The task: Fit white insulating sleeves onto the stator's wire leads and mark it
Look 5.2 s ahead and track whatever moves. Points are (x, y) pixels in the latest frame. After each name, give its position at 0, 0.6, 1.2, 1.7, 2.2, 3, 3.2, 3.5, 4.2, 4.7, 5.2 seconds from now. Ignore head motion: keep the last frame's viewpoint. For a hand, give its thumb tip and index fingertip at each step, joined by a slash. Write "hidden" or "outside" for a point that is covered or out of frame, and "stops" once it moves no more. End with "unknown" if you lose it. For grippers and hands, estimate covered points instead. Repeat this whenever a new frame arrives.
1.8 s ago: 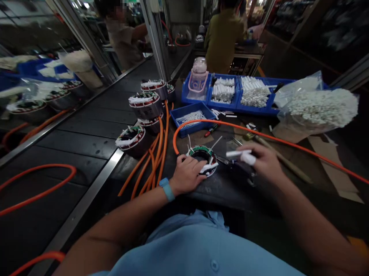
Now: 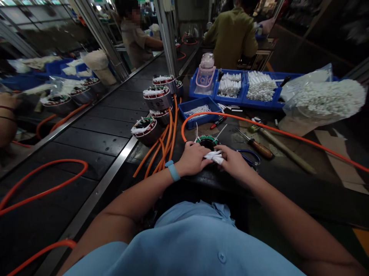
white insulating sleeve: (212, 155) (207, 157) (206, 160) (210, 159) (210, 160) (210, 161) (209, 161) (210, 160) (211, 161) hidden hidden
right hand: (218, 160)/(213, 149) (222, 158)/(210, 161) (217, 157)/(214, 161) (231, 156)/(224, 154) (224, 156)/(220, 157) (223, 150)/(216, 153) (225, 152)/(218, 154) (230, 155)/(222, 156) (224, 161)/(217, 159) (222, 166)/(217, 159) (219, 156)/(216, 157)

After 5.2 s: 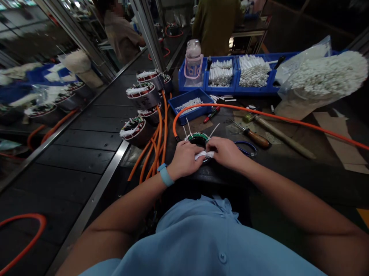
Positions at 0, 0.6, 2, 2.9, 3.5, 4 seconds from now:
white cable tie: hidden hidden hidden (214, 171) (210, 160) hidden
left hand: (204, 157)/(205, 154) (205, 154)/(209, 146) (205, 157)/(209, 148) (206, 157)/(209, 148) (206, 156)/(212, 153) (204, 156)/(212, 153)
right hand: (212, 152)/(208, 153) (285, 102)/(282, 95) (276, 120)/(269, 116) (226, 193)/(220, 196) (211, 168)/(217, 163) (208, 157)/(211, 159)

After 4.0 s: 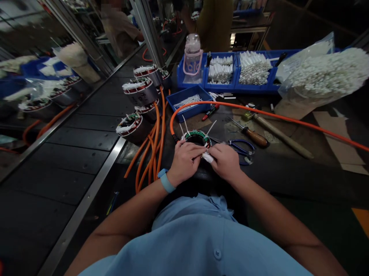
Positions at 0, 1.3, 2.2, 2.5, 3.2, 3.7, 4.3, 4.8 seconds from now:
stator with orange cable: (197, 145) (193, 143) (204, 143) stops
white cable tie: hidden hidden hidden (251, 123) (220, 173) (212, 157) (212, 151) (212, 149)
left hand: (201, 154)/(209, 151) (198, 157)/(201, 148) (206, 155)/(210, 142) (207, 158)/(211, 143) (207, 157)/(210, 143) (208, 156)/(212, 150) stops
right hand: (205, 156)/(207, 157) (202, 142)/(200, 144) (326, 86)/(322, 82) (266, 148)/(264, 142) (237, 205)/(233, 208) (213, 163)/(217, 157) (210, 162)/(216, 157) (209, 158)/(216, 156)

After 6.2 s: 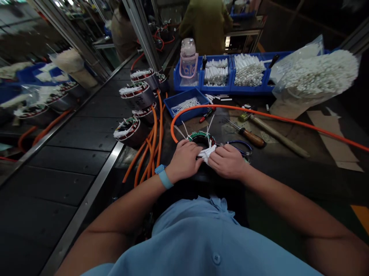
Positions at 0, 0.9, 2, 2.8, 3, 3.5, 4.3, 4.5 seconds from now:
stator with orange cable: (201, 147) (198, 146) (209, 145) stops
white cable tie: hidden hidden (268, 121) (215, 177) (213, 177) (208, 163) (209, 163) (209, 158)
left hand: (203, 159)/(205, 152) (207, 161)/(203, 153) (204, 157)/(211, 149) (202, 159)/(211, 146) (202, 159)/(212, 146) (204, 158)/(210, 155) stops
right hand: (207, 155)/(211, 158) (203, 145)/(205, 148) (280, 134)/(279, 127) (230, 214)/(225, 214) (226, 210)/(219, 208) (210, 172)/(214, 165) (210, 172)/(214, 168) (208, 164)/(213, 163)

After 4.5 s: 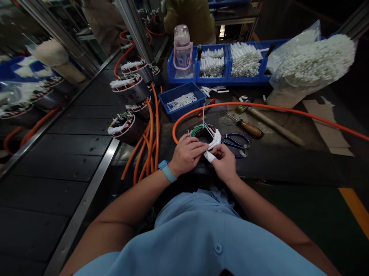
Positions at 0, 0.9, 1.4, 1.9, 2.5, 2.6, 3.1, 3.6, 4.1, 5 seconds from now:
stator with orange cable: (206, 139) (203, 139) (202, 140) (202, 143) (197, 144) stops
blue-handled cutting pliers: (234, 143) (234, 143) (234, 143) (227, 147) (226, 153) (223, 152) (229, 148) (225, 140) (206, 131) (206, 137)
left hand: (203, 152)/(210, 148) (203, 151)/(202, 147) (204, 153)/(205, 149) (201, 159)/(202, 146) (200, 143)/(199, 144) (199, 143)/(198, 143) (206, 140)/(207, 140) (208, 126)/(209, 125) (186, 125)/(188, 125) (173, 125)/(175, 127)
right hand: (207, 157)/(212, 155) (207, 149)/(206, 145) (202, 140)/(204, 143) (236, 149)/(230, 137) (230, 155)/(222, 149) (227, 152)/(220, 148) (235, 149)/(229, 147) (229, 141)/(224, 136) (210, 130)/(206, 128) (213, 134)/(208, 133)

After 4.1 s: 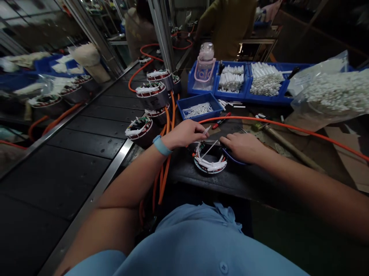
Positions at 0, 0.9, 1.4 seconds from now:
blue-handled cutting pliers: (228, 149) (229, 154) (235, 163)
left hand: (206, 138)/(208, 138) (193, 137)/(194, 139) (209, 155)/(207, 156)
right hand: (227, 146)/(223, 143) (231, 150)/(225, 148) (238, 162)/(230, 159)

